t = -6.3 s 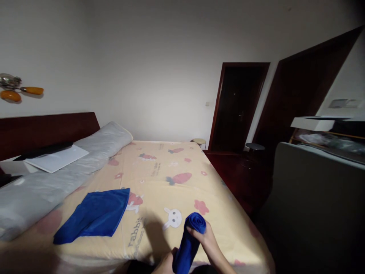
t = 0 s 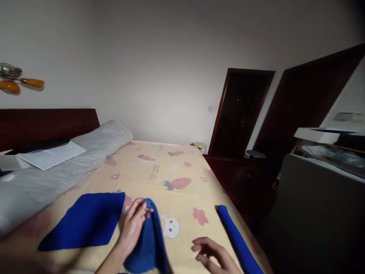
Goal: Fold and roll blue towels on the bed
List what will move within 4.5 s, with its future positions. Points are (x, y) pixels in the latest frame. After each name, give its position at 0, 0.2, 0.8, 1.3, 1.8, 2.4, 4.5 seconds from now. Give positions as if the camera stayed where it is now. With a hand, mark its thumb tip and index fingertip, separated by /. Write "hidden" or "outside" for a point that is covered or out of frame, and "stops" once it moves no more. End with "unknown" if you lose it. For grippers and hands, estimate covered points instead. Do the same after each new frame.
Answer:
lighter blue towel: (149, 242) (187, 252) (179, 262) (177, 272) (180, 273) (181, 258) (157, 250)
left hand: (145, 204)/(144, 202) (168, 230)/(168, 232) (173, 237)/(171, 239) (179, 252)/(173, 256) (170, 260)/(166, 257) (168, 253)/(167, 243) unknown
right hand: (194, 257)/(188, 246) (179, 273)/(173, 249) (188, 264)/(183, 246) (183, 270)/outside (188, 263)/(189, 271) (204, 248)/(203, 246) outside

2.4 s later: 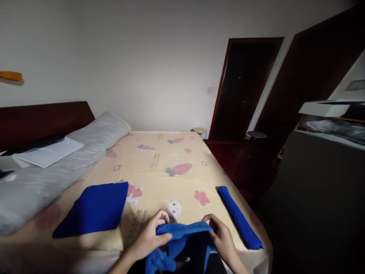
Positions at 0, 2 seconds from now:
lighter blue towel: (182, 237) (161, 231)
right hand: (206, 227)/(204, 225) (217, 258)/(209, 248)

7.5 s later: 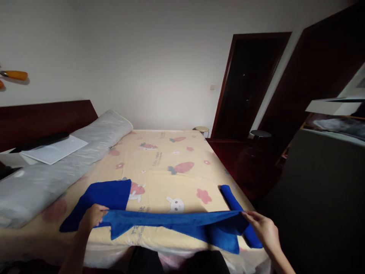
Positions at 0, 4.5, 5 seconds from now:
lighter blue towel: (173, 222) hidden (172, 206)

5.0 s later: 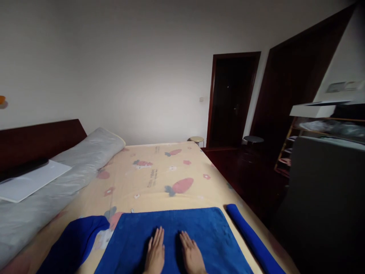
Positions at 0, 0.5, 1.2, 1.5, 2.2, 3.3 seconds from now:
left hand: (160, 248)/(163, 230) (171, 261)/(172, 242) unknown
right hand: (185, 249)/(179, 235) (176, 259)/(174, 242) (201, 256)/(201, 240) unknown

